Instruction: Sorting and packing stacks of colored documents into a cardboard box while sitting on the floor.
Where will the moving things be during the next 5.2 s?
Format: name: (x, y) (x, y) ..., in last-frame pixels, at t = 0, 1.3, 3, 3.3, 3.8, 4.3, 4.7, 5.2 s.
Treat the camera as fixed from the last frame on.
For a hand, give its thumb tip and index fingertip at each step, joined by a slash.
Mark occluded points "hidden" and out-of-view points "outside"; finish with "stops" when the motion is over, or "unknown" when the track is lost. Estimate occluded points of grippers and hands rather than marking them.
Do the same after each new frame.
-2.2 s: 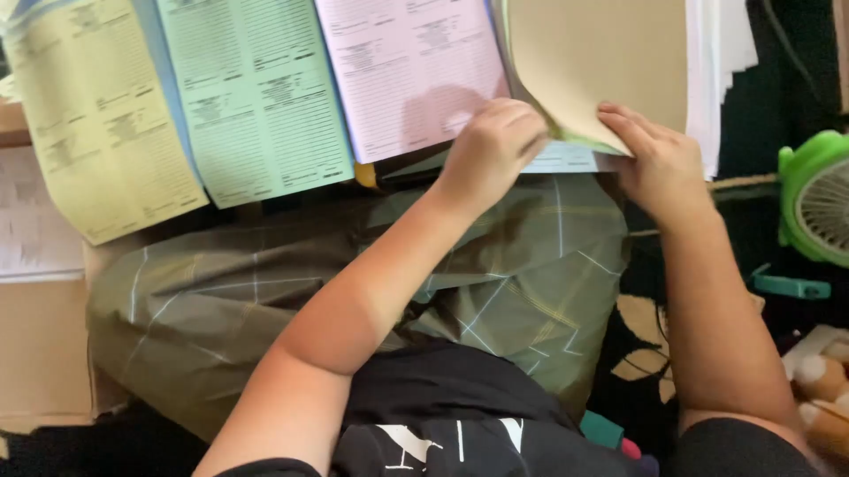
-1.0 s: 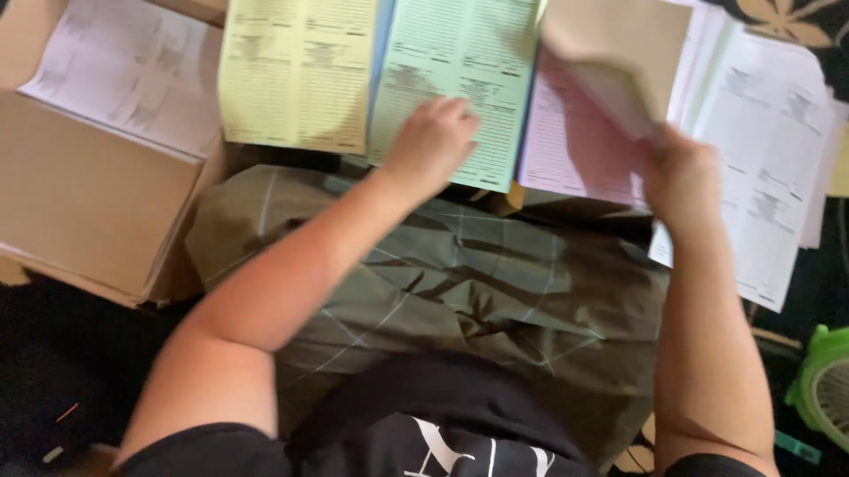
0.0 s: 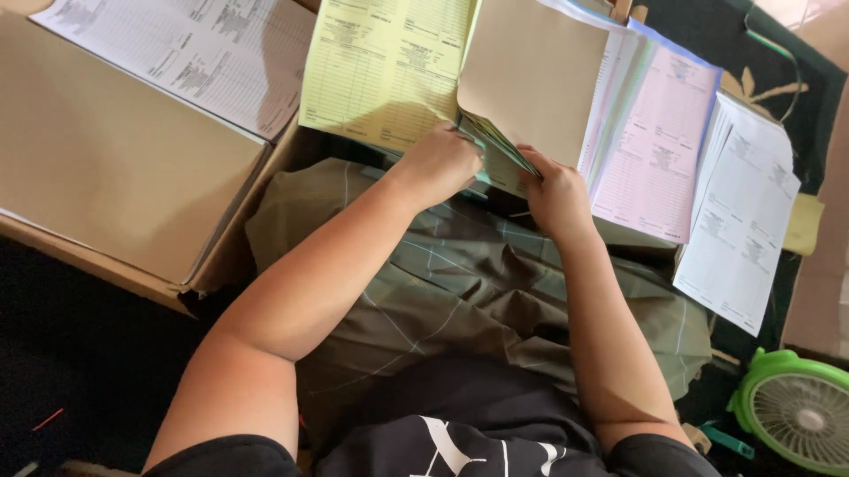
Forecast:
collated stack of colored forms with brown cover: (541, 86) (543, 80) hidden (783, 255) (798, 265) (805, 204) (678, 167) (697, 159)
left hand: (474, 180)/(466, 173) (470, 149)/(467, 142) (701, 311)/(709, 291) (694, 296)/(697, 295) (739, 303)/(731, 307) (624, 241)/(622, 204) (602, 233)/(604, 218) (622, 231)/(618, 224)
right hand: (521, 174)/(516, 156) (538, 170)/(535, 160) unknown

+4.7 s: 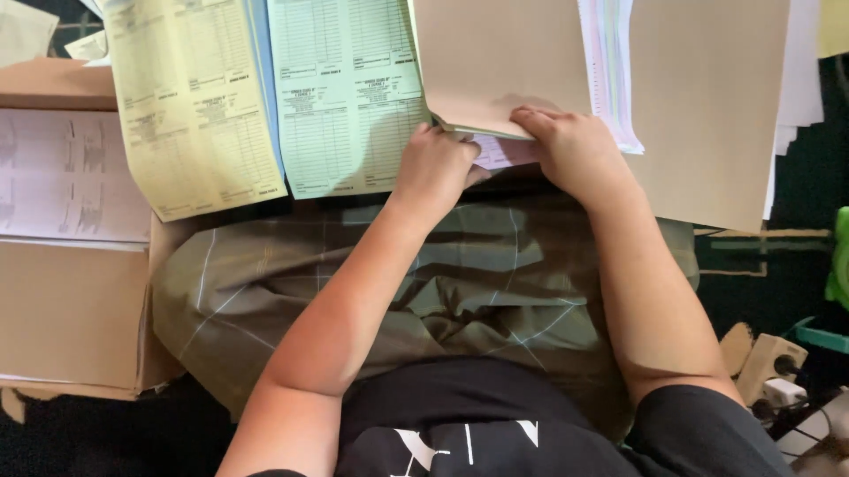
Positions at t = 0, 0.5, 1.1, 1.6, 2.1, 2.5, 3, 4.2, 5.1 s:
collated stack of colored forms with brown cover: (517, 64) (521, 48) (521, 49) (517, 61) (519, 66) (515, 64) (371, 19) (295, 81) (254, 27)
left hand: (480, 176)/(470, 161) (477, 172)/(470, 166) (472, 145)/(468, 159) (467, 158)/(461, 164) (478, 174)/(456, 165) (469, 143)/(470, 140) (319, 206)/(318, 163) (313, 199)/(298, 191) (181, 178)/(161, 155)
right hand: (541, 142)/(516, 119) (531, 158)/(509, 126) (523, 162)/(508, 127) (522, 158)/(511, 125) (524, 164)/(511, 126) (520, 159)/(502, 120) (455, 96)/(410, 55) (341, 199)/(321, 162) (305, 69)/(307, 53)

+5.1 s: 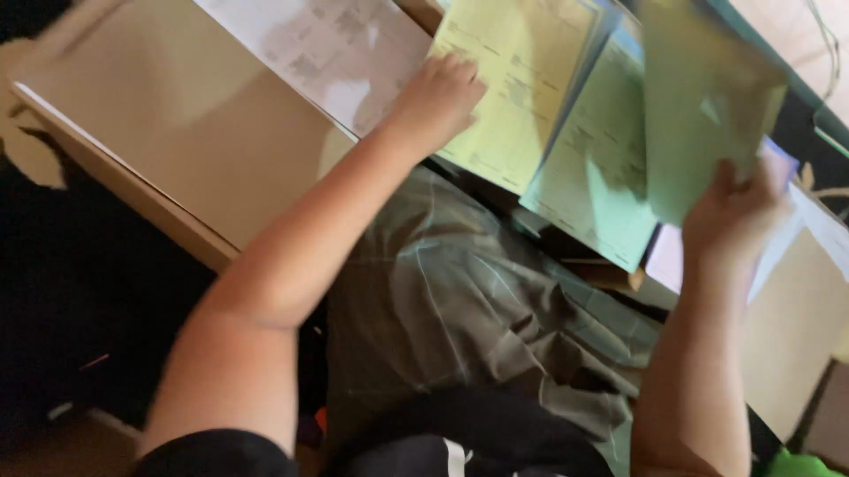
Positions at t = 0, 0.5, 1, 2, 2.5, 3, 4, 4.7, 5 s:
collated stack of colored forms with brown cover: (706, 106) (522, 59) (580, 53) (726, 196) (761, 174) (759, 175) (749, 185) (774, 196) (763, 205)
left hand: (477, 125)/(480, 97) (425, 137)/(428, 137) (529, 98)/(535, 61) (662, 161)/(662, 124) (664, 147)/(632, 98) (659, 150)/(684, 103) (669, 143)/(682, 71) (673, 145)/(699, 113) (692, 146)/(696, 92)
right hand: (725, 162)/(723, 150) (500, 136)/(489, 131) (592, 112)/(591, 106) (758, 261)/(775, 226) (790, 243)/(800, 239) (802, 261)/(800, 245) (802, 263)/(817, 252) (780, 244)/(798, 229) (830, 257)/(836, 254)

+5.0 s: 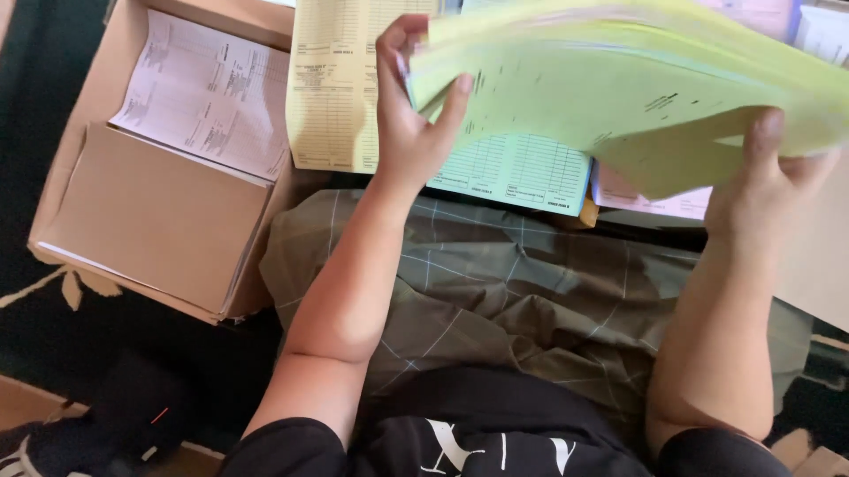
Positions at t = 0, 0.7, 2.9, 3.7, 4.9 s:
collated stack of colored forms with brown cover: (617, 93) (653, 72) (568, 53) (602, 90) (600, 56)
left hand: (468, 73)/(431, 18) (477, 92)/(472, 61) (465, 85)/(431, 53) (471, 85)/(422, 26) (492, 90)/(512, 56)
right hand: (765, 114)/(795, 101) (764, 123)/(799, 88) (704, 126)/(696, 123) (744, 106)/(734, 146) (666, 125)/(670, 118)

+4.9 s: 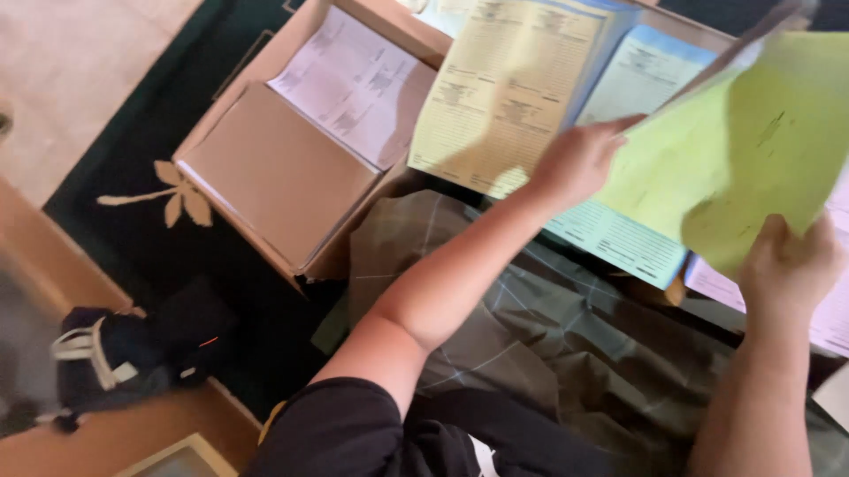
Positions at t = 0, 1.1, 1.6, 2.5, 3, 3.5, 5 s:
collated stack of colored forms with brown cover: (736, 139) (750, 132) (746, 144) (779, 174) (779, 156) (790, 153) (769, 143)
left hand: (623, 141)/(654, 116) (614, 127)/(624, 86) (623, 140)/(648, 114) (618, 123)/(641, 85) (609, 123)/(619, 73) (611, 121)/(614, 100) (614, 126)/(614, 103)
right hand: (784, 221)/(788, 216) outside (779, 210)/(786, 197) outside outside outside (841, 236)/outside

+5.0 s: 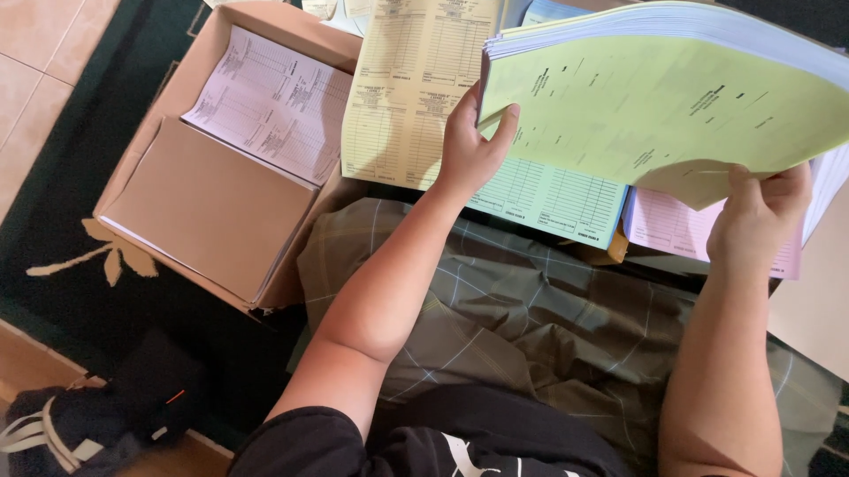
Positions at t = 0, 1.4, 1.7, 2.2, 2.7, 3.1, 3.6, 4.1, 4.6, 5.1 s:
collated stack of colored forms with brown cover: (657, 99) (649, 117) (619, 123) (655, 113) (693, 91) (639, 131) (576, 134) (641, 53) (650, 54) (679, 55)
left hand: (514, 107)/(512, 84) (517, 101)/(462, 73) (531, 120)/(543, 83) (519, 92)/(494, 58) (526, 123)/(520, 95) (506, 108)/(504, 90) (492, 110)/(483, 92) (503, 112)/(506, 83) (538, 92)/(482, 64) (528, 105)/(518, 43)
right hand: (738, 173)/(756, 143) (732, 152)/(735, 142) (693, 164)/(696, 151) (760, 147)/(784, 122) (753, 171)/(791, 133) (773, 154)/outside (633, 108)/(662, 109) (660, 118)/(679, 96) (660, 107)/(693, 94) (671, 136)/(692, 118)

